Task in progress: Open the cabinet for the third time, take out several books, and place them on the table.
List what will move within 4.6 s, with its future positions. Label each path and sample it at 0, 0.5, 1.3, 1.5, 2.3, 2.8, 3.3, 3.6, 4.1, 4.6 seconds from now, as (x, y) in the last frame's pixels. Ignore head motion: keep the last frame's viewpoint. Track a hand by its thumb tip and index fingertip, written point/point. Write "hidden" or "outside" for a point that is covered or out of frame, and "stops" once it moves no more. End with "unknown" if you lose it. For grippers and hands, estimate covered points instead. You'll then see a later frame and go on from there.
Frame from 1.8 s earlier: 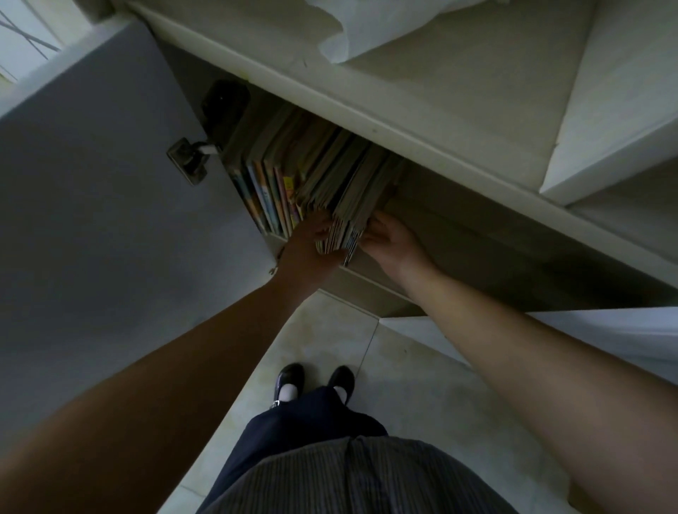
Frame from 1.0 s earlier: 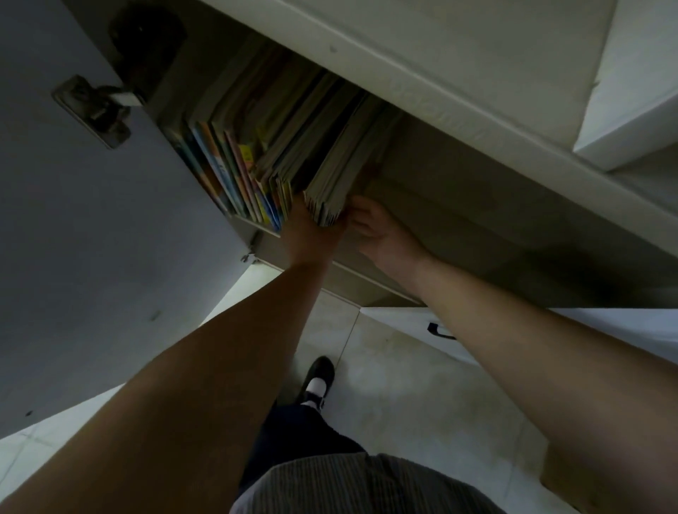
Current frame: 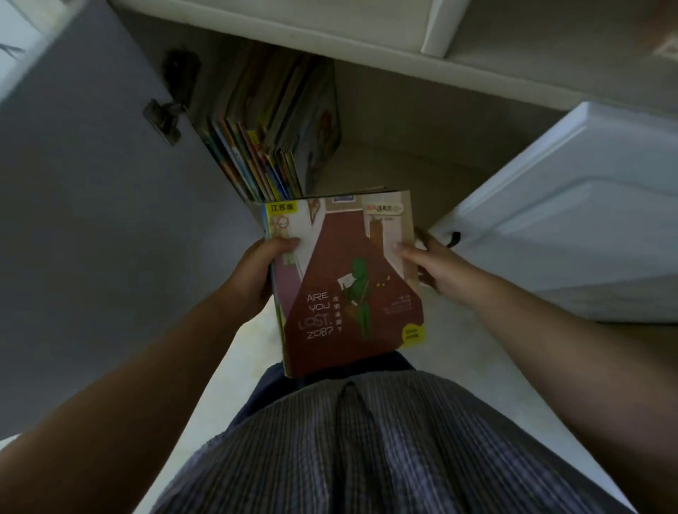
book stack with dark red 'Are You Lost, Zob?' cover: (344, 281) (327, 365) outside outside outside outside outside hidden hidden hidden
left hand: (300, 245)/(307, 236) (297, 308)/(310, 309) outside outside outside outside unknown
right hand: (385, 240)/(405, 228) (363, 357)/(371, 349) outside outside outside unknown

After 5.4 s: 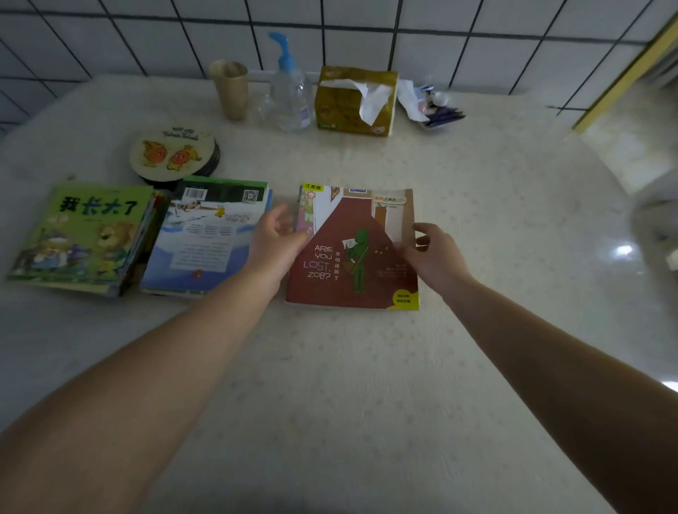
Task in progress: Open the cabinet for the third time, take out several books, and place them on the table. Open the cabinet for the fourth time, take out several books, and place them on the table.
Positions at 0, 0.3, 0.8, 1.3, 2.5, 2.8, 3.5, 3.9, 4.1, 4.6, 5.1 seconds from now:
left hand: (310, 228)/(287, 205) (285, 288)/(276, 271) (156, 485)/(138, 456) outside unknown
right hand: (394, 240)/(413, 222) (379, 273)/(383, 251) (233, 432)/(233, 399) outside unknown

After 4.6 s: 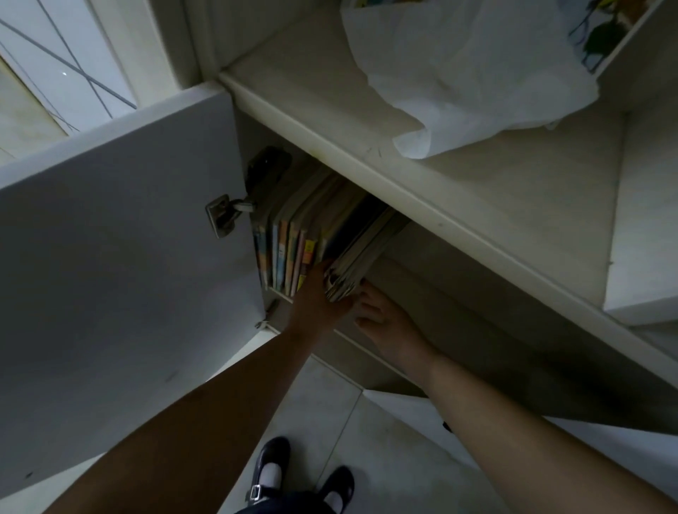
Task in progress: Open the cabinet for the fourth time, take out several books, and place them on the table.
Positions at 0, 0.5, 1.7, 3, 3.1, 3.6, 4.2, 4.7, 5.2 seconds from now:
book stack with 'A Seaside Shock' cover: (360, 251) (359, 247) (392, 508) hidden hidden hidden hidden hidden hidden
left hand: (359, 298)/(336, 259) (348, 281)/(333, 259) (406, 467)/(415, 454) unknown
right hand: (358, 321)/(360, 281) (340, 320)/(348, 268) outside unknown

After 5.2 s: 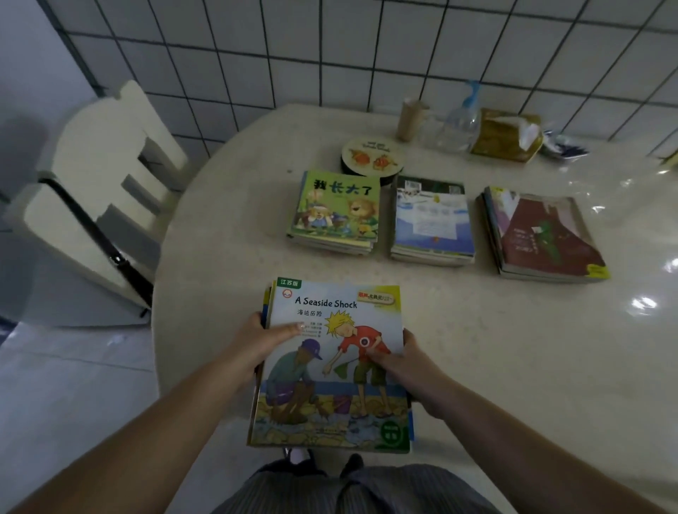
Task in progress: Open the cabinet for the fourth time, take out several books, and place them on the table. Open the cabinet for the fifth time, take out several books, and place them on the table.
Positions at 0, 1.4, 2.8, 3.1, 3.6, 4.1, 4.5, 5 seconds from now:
book stack with 'A Seaside Shock' cover: (334, 365) (316, 325) (319, 340) (319, 340) hidden hidden hidden hidden
left hand: (306, 328)/(292, 321) (290, 296)/(274, 283) outside unknown
right hand: (363, 343)/(387, 328) (354, 307)/(388, 292) outside outside unknown

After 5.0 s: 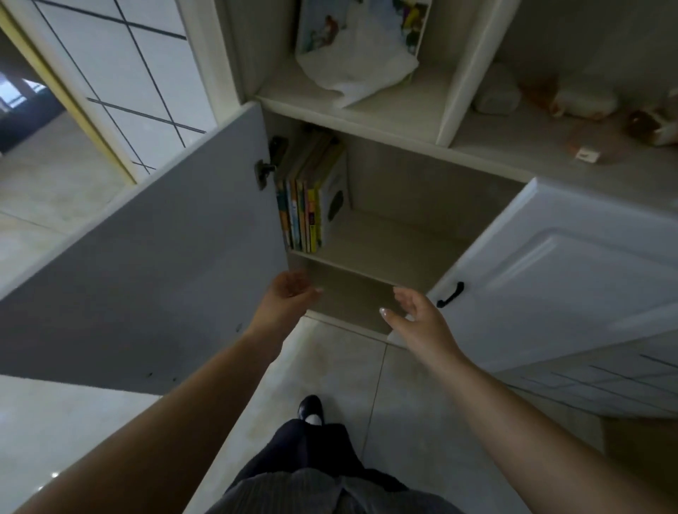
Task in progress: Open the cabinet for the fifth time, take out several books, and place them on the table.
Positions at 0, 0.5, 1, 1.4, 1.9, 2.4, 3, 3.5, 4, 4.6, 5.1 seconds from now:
book stack with white Greek myths cover: (325, 194) (325, 194) (325, 194) (323, 203) (325, 198) (329, 193) (348, 251) (370, 325) (349, 341) (337, 388) outside
left hand: (322, 288)/(308, 272) (326, 223)/(301, 208) (325, 216)/(298, 190) (324, 222)/(298, 193) (330, 204)/(304, 194) (339, 196)/(312, 190) (339, 215)/(323, 216) (341, 247)/(336, 248) (325, 257)/(335, 264) (315, 295)/(336, 304) (454, 443)/(464, 449)
right hand: (379, 306)/(389, 286) (341, 237)/(349, 222) (334, 214)/(327, 193) (330, 212)/(324, 189) (333, 211)/(325, 190) (337, 211)/(331, 189) (351, 228)/(347, 210) (398, 258)/(385, 269) (398, 275)/(372, 287) (383, 356)/(390, 356) outside

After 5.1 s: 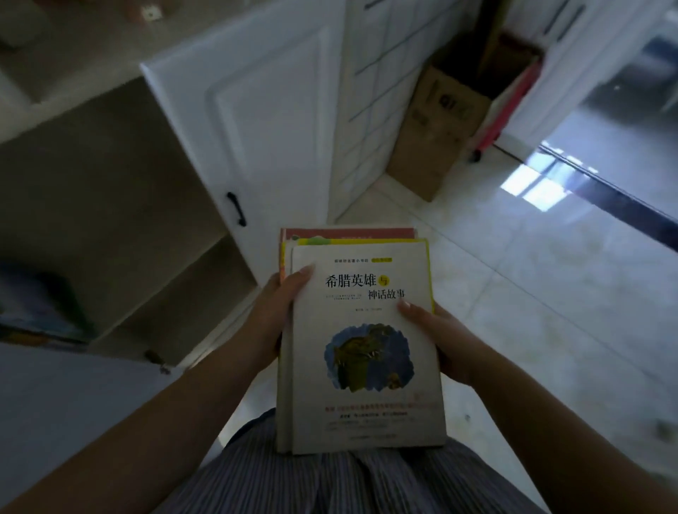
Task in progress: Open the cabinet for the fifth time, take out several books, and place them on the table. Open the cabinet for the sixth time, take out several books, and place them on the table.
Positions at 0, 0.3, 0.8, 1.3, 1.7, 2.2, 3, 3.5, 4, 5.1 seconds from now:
book stack with white Greek myths cover: (362, 342) (541, 406) outside outside outside outside outside outside outside outside
left hand: (311, 269)/(324, 265) (475, 319)/(447, 301) outside outside outside outside outside outside outside outside
right hand: (397, 306)/(386, 292) (538, 370)/(520, 352) outside outside outside outside outside outside outside outside

